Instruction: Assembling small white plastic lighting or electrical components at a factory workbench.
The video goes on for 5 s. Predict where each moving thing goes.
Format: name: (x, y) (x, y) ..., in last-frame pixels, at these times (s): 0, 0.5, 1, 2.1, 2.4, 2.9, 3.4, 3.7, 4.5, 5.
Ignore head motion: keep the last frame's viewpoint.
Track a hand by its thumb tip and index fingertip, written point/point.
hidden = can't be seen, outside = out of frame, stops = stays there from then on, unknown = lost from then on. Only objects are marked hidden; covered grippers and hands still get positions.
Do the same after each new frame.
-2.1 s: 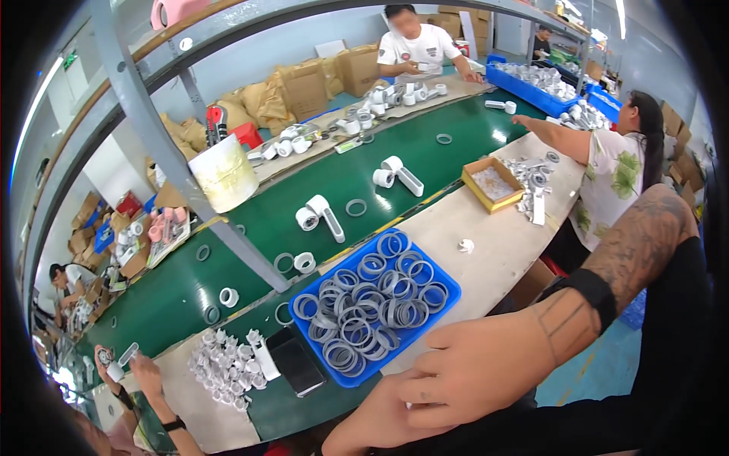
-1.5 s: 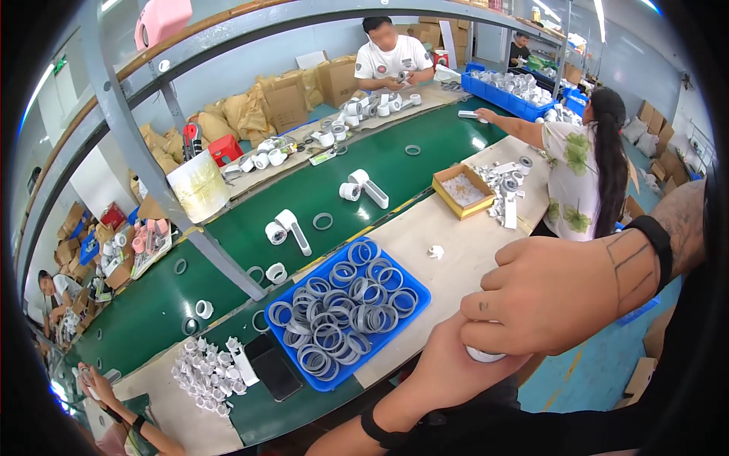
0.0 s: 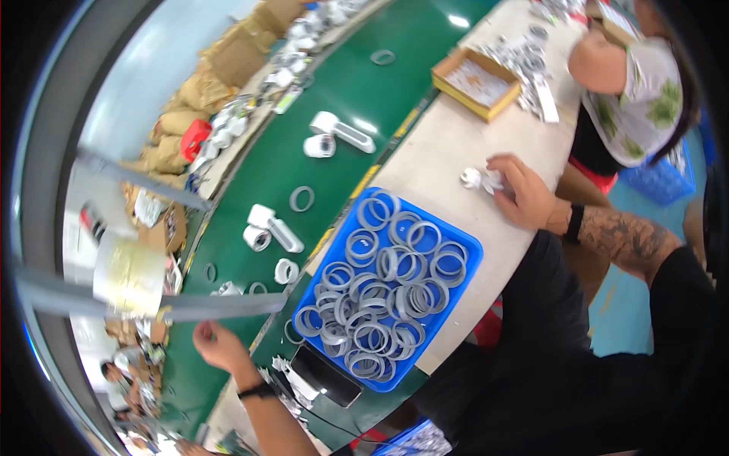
white handheld fan housing: (271, 223) (256, 235) (291, 214) (428, 430) (429, 403) (389, 407) (402, 404) (405, 406) hidden hidden
white cylindrical plastic sleeve: (257, 237) (269, 215) (290, 180) (480, 446) (487, 424) (505, 414) (472, 405) (484, 406) hidden hidden
left hand: (218, 328)/(210, 329) (282, 247)/(266, 248) (309, 250)/(293, 244) outside/(420, 352) outside/(406, 384) outside/(392, 417) (476, 434)/(413, 385) (479, 424)/(417, 387) (458, 318)/(409, 297) (414, 336)/(387, 321)
right hand: (500, 197)/(493, 173) (505, 197)/(500, 182) (515, 194)/(516, 165) (498, 451)/(475, 443) (495, 447)/(475, 416) (511, 453)/(477, 406) (489, 433)/(456, 405) (496, 430)/(456, 415) (382, 363)/(405, 314) (352, 363)/(352, 348)

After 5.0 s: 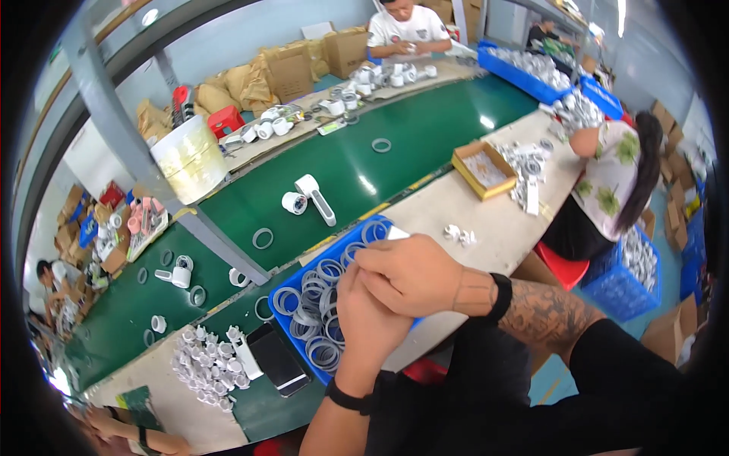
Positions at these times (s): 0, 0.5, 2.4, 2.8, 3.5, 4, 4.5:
white handheld fan housing: hidden (326, 307) (187, 304) (226, 274) stops
white handheld fan housing: (314, 196) (314, 196) (314, 196) (314, 196) (249, 219) (231, 231) (287, 312)
white cylindrical plastic sleeve: hidden (344, 191) (327, 215) stops
white cylindrical plastic sleeve: (294, 203) (294, 203) (294, 203) (294, 203) (233, 230) (269, 231) (349, 302)
left hand: (412, 286)/(398, 267) (339, 325)/(319, 306) (177, 294)/(183, 293) (198, 251)/(182, 255) (300, 239)/(288, 230) (323, 282)/(308, 246) (379, 359)/(382, 299)
right hand: (370, 280)/(372, 273) (339, 189)/(345, 190) (471, 233)/(472, 220) (463, 237)/(470, 224) (462, 241)/(466, 217) (465, 231)/(470, 201) (474, 333)/(461, 274)

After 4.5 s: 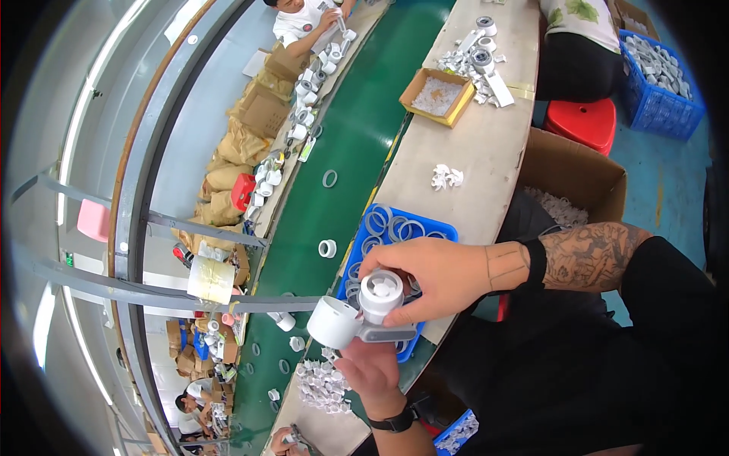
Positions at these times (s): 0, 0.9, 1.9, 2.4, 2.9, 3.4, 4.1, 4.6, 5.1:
white handheld fan housing: (342, 325) (357, 347) (371, 336) hidden hidden hidden (356, 382) (311, 270) (321, 321)
white cylindrical plastic sleeve: (382, 293) (365, 305) hidden hidden hidden hidden (469, 224) (575, 230) (365, 203)
left hand: (338, 357)/(348, 307) (395, 338)/(340, 326) (397, 328)/(374, 312) (365, 303)/(338, 293) (358, 311)/(328, 299) (377, 333)/(359, 320) (372, 389)/(360, 370) (318, 261)/(316, 262) (322, 324)/(318, 313)
right hand: (391, 322)/(368, 276) (338, 328)/(373, 298) (342, 309)/(374, 295) (322, 323)/(321, 306) (311, 339)/(317, 321) (319, 362)/(332, 344) (437, 251)/(450, 259) (565, 218)/(565, 242) (344, 223)/(350, 207)

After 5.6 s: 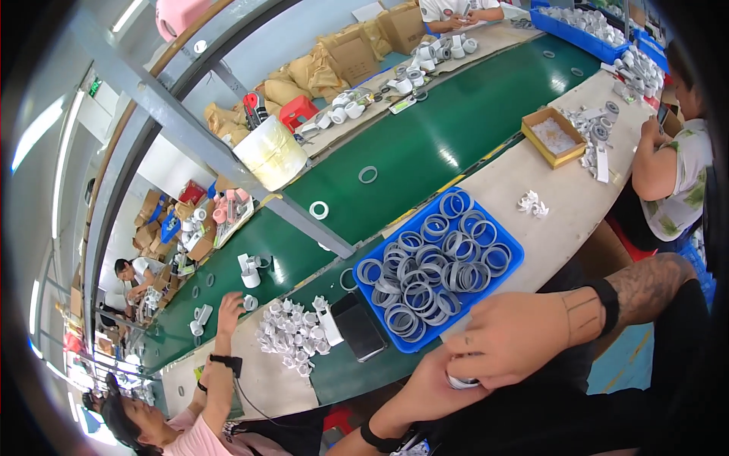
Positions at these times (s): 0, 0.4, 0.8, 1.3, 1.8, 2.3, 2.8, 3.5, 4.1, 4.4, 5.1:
white handheld fan housing: (461, 376) (446, 389) (445, 380) (382, 415) (291, 256) (298, 263) (298, 263) hidden hidden hidden hidden
bunch of small white fan impellers: (532, 205) (532, 205) (532, 205) (532, 205) (532, 205) (532, 205) (568, 224) hidden hidden hidden hidden
small white fan impeller: hidden hidden hidden (615, 221) (613, 339) (571, 202) hidden hidden hidden hidden hidden
large cardboard box of white parts: (609, 284) (609, 284) (609, 284) (609, 284) (609, 284) (609, 284) (609, 284) (613, 273) (609, 288) (624, 305) hidden
left hand: (491, 385)/(485, 350) (477, 407)/(476, 374) (483, 396)/(476, 367) (395, 443)/(388, 417) (290, 251)/(288, 251) (307, 306)/(296, 301) (430, 325)/(425, 327) (503, 350)/(498, 350) (511, 348)/(505, 347) (509, 352)/(502, 352) (643, 364)/(651, 345)
right hand: (483, 379)/(465, 371) (475, 400)/(460, 399) (477, 384)/(458, 379) (613, 249)/(612, 238) (615, 344)/(611, 342) (574, 215)/(576, 202) (570, 228)/(572, 227) (634, 310)/(650, 299) (634, 356)/(632, 349) (654, 370)/(651, 368) unknown

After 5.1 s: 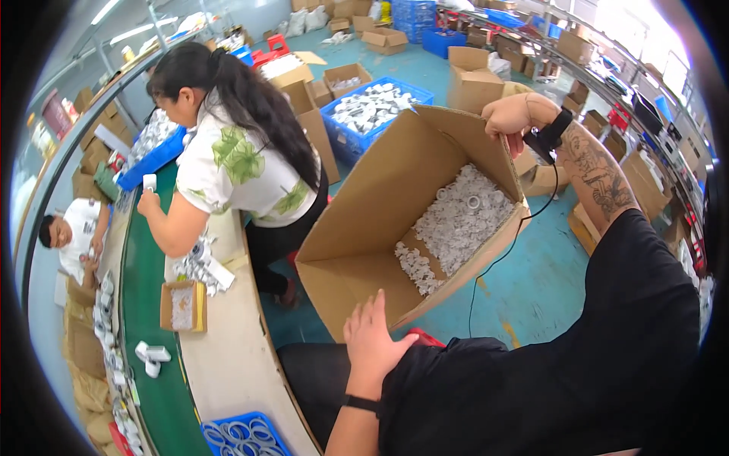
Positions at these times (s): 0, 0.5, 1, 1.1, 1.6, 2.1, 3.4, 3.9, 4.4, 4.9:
large cardboard box of white parts: (416, 222) (445, 233) (428, 266) (428, 261) (423, 249) (428, 259) (433, 250) (430, 252) (436, 240) (424, 251)
handful of white plastic sleeves: hidden hidden hidden hidden hidden hidden hidden (457, 260) (458, 252) (455, 277)
left hand: (407, 322)/(388, 311) (429, 344)/(425, 342) (434, 367)/(436, 362) (432, 374)/(435, 364) (440, 375)/(444, 355) (446, 368)/(448, 351) (446, 358)/(452, 342) (448, 358)/(453, 341) (456, 337)/(460, 322) (446, 348)/(449, 333)
right hand: (499, 144)/(505, 149) (568, 180)/(569, 181) (452, 260)/(449, 257) (446, 270)/(445, 267) (449, 257)/(448, 248) (450, 250)/(454, 250) (489, 292)/(488, 286) (455, 263)/(461, 260) (458, 265)/(458, 254) (456, 286)/(456, 277)

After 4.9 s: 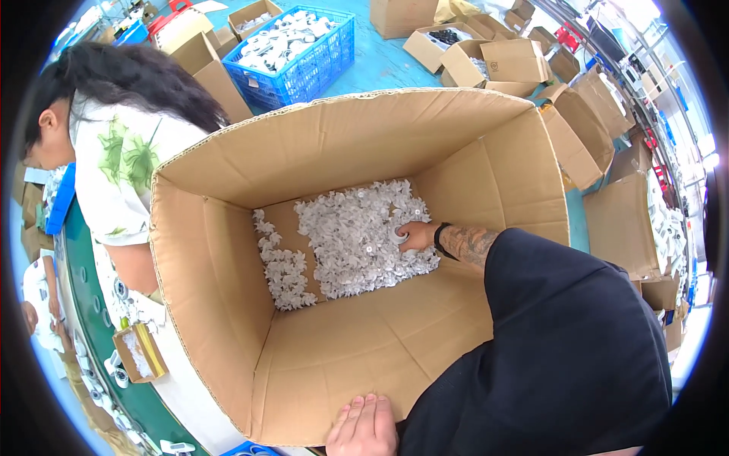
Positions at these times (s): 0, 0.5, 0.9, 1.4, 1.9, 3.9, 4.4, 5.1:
large cardboard box of white parts: (347, 253) (298, 311) (324, 359) (383, 320) (314, 284) (254, 299) (232, 382) hidden
handful of white plastic sleeves: (402, 237) (392, 226) (378, 297) (397, 300) (404, 179) (329, 251) (229, 353) outside
left hand: (385, 419)/(386, 403) (403, 408)/(396, 406) (421, 409)/(416, 409) (404, 370)/(400, 369) (348, 334)/(339, 328) (362, 329)/(349, 325) outside outside
right hand: (405, 251)/(404, 235) (391, 248)/(387, 239) (384, 317)/(377, 308) (403, 330)/(392, 308) (410, 212)/(406, 186) (330, 272)/(330, 255) (227, 377)/(206, 355) outside

